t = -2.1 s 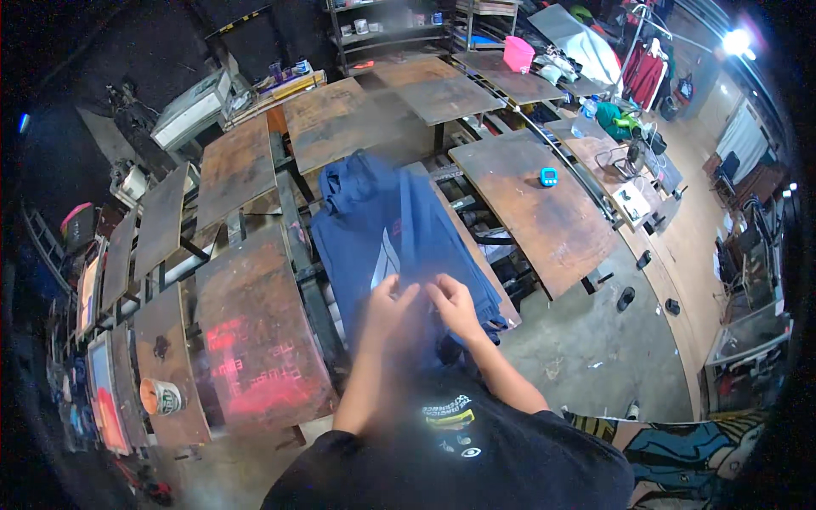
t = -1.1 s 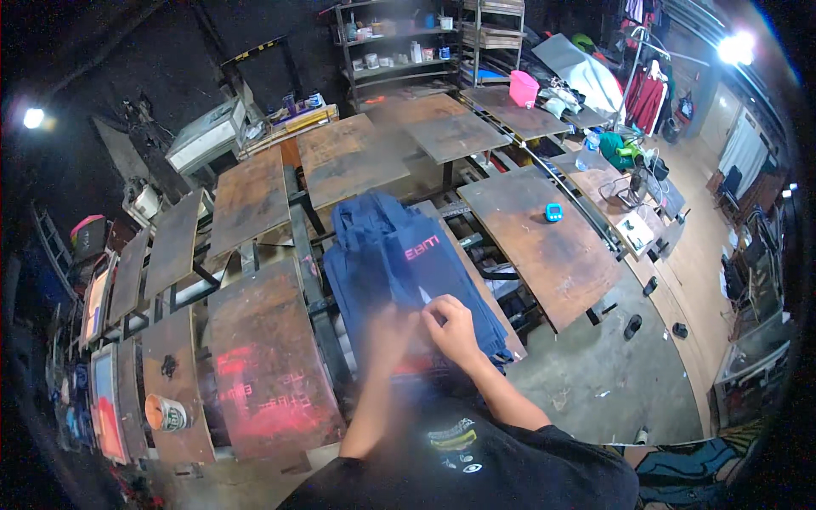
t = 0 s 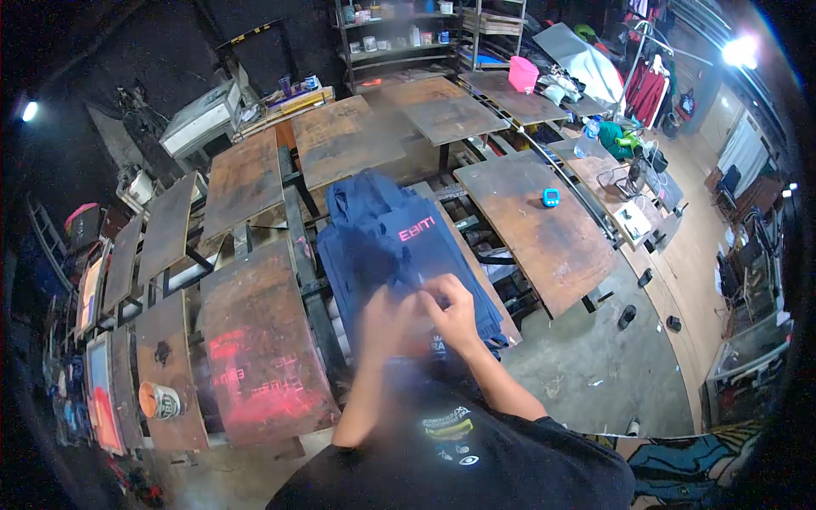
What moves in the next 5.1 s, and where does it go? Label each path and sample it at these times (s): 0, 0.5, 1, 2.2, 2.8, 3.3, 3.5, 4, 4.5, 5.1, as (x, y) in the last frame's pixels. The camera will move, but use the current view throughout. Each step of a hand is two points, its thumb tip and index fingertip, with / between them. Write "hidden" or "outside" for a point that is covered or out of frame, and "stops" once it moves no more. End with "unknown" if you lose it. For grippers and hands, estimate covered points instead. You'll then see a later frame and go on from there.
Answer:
left hand: (412, 298)/(407, 294) (402, 295)/(402, 289) (410, 299)/(406, 292) (415, 307)/(415, 300) (429, 313)/(428, 305) (432, 313)/(435, 307) (434, 315)/(438, 308) (434, 314)/(439, 308) (433, 315)/(434, 308) (403, 306)/(397, 302)
right hand: (423, 294)/(425, 289) (426, 295)/(435, 280) (426, 299)/(431, 291) (427, 301)/(432, 299) (437, 296)/(437, 300) (445, 292)/(444, 296) (448, 291)/(447, 296) (449, 288)/(444, 296) (448, 284)/(441, 290) (421, 311)/(426, 299)

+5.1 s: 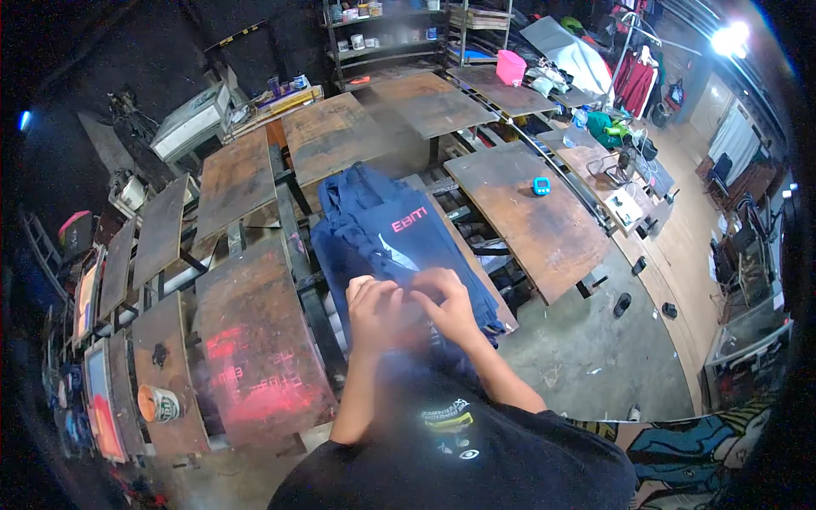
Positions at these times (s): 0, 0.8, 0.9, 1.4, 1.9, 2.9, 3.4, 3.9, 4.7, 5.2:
navy printed tote bag: (380, 258) (371, 292) (371, 298) (413, 304) (463, 305) (540, 272) (536, 266) (557, 227) (560, 330) (566, 345)
left hand: (399, 292)/(393, 289) (361, 345)/(355, 342) (362, 357)/(356, 354) (428, 367)/(416, 365) (460, 362)/(450, 368) (538, 296)/(528, 286) (537, 323)/(519, 306) (516, 338)/(507, 329) (506, 346)/(515, 341) (539, 325)/(540, 324)
right hand: (417, 297)/(421, 285) (415, 320)/(415, 301) (424, 319)/(423, 305) (467, 321)/(471, 314) (509, 328)/(513, 319) (563, 302)/(560, 289) (552, 262)/(546, 258) (581, 195)/(576, 186) (583, 278)/(592, 256) (563, 310)/(562, 303)

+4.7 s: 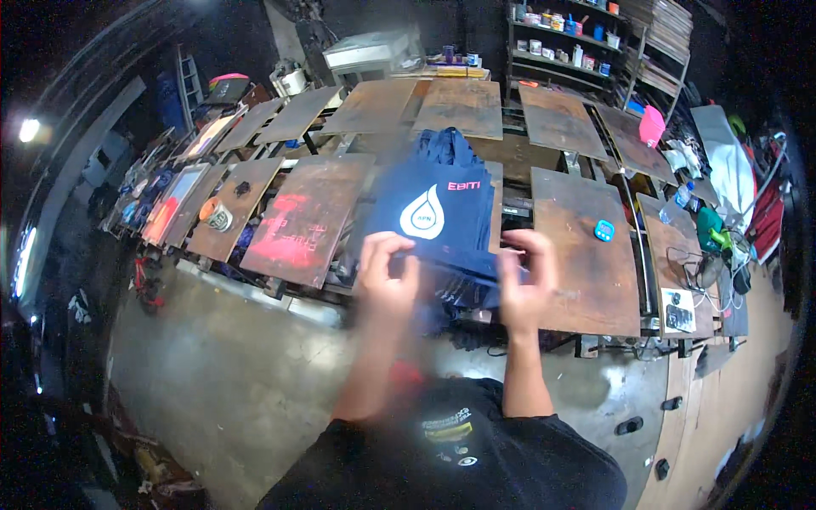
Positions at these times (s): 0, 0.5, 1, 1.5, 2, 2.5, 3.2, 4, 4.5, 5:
navy printed tote bag: (453, 278) (452, 299) (464, 320) (478, 322) (475, 318) (469, 320) (457, 319) (452, 315) stops
left hand: (405, 257)/(405, 247) (443, 265)/(430, 249) (453, 262)/(456, 250) (467, 265)/(469, 257) (459, 262)/(460, 255) (447, 261)/(447, 256) (437, 265)/(439, 263) (419, 260)/(421, 257) (431, 264)/(435, 271) (417, 259)/(427, 262)
right hand: (506, 255)/(522, 236) (470, 268)/(466, 254) (469, 263)/(471, 256) (483, 265)/(480, 267) (479, 259)/(474, 263) (463, 263)/(464, 261) (453, 265)/(450, 270) (452, 258)/(454, 258) (443, 267)/(444, 266) (448, 261)/(445, 261)

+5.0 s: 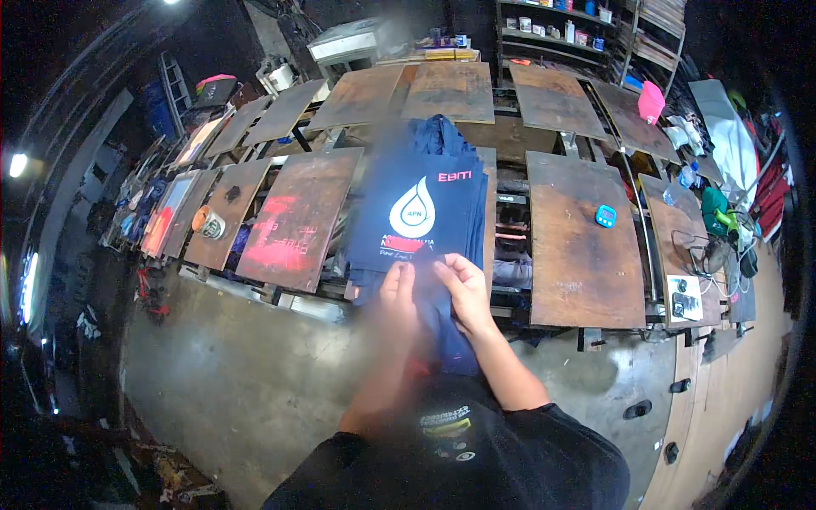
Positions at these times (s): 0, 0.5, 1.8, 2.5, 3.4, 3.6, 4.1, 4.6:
navy printed tote bag: (440, 325) (447, 329) (277, 381) (286, 365) (442, 306) (452, 300) (460, 289) (398, 286)
left hand: (404, 266)/(415, 268) (414, 276)/(423, 280) (265, 371)/(254, 355) (257, 350)/(255, 341) (375, 257)/(387, 250) (378, 261)/(388, 258) (389, 254)/(397, 242) (323, 254)/(336, 255)
right hand: (436, 266)/(433, 266) (445, 275)/(441, 273) (262, 367)/(263, 352) (319, 346)/(319, 343) (523, 278)/(523, 276) (552, 252)/(537, 259) (572, 231)/(559, 259) (523, 209)/(512, 230)

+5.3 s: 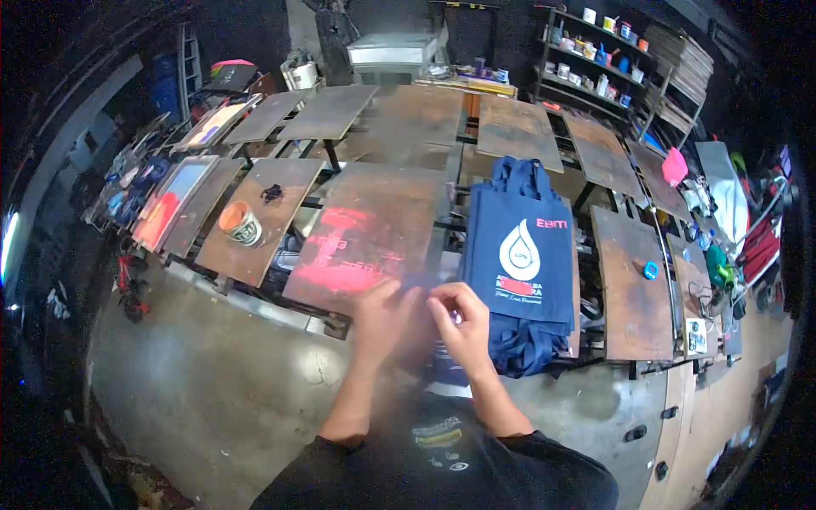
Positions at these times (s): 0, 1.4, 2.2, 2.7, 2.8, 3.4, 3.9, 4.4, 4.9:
navy printed tote bag: (431, 342) (511, 362) (538, 362) (523, 364) (521, 365) (520, 364) (524, 361) stops
left hand: (412, 290)/(408, 288) (509, 323)/(507, 315) (527, 322)/(525, 318) (516, 322)/(519, 315) (519, 324)/(523, 312) (522, 331)/(527, 321) (524, 333)/(531, 321) (528, 339)/(536, 332) (528, 330)/(527, 327)
right hand: (435, 303)/(438, 295) (521, 322)/(523, 315) (549, 326)/(549, 322) (539, 328)/(540, 322) (538, 330)/(539, 324) (537, 331)/(544, 318) (536, 333)/(544, 326) (538, 342)/(542, 336) (542, 337)/(545, 333)

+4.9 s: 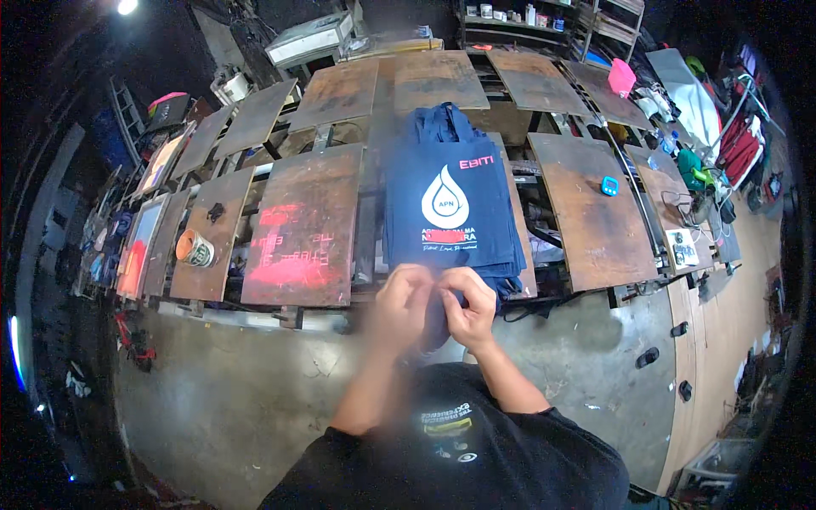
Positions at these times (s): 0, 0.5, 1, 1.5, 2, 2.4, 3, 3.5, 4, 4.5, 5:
navy printed tote bag: (433, 321) (441, 304) (437, 301) (418, 302) (431, 307) (434, 305) (433, 305) (397, 323) (315, 315) (233, 391) (211, 399)
left hand: (425, 284)/(424, 281) (430, 292)/(426, 289) (422, 281)/(424, 290) (400, 277)/(406, 277) (425, 285)/(423, 283) (430, 284)/(429, 283) (419, 283)/(421, 286) (378, 295)/(377, 296) (271, 316)/(274, 320) (214, 380)/(222, 384) (205, 380)/(216, 383)
right hand: (442, 289)/(442, 284) (448, 302)/(455, 294) (435, 302)/(442, 296) (419, 292)/(425, 284) (438, 282)/(439, 285) (442, 282)/(442, 286) (439, 278)/(436, 286) (394, 291)/(394, 301) (283, 319)/(288, 319) (217, 376)/(222, 379) (209, 380)/(216, 385)

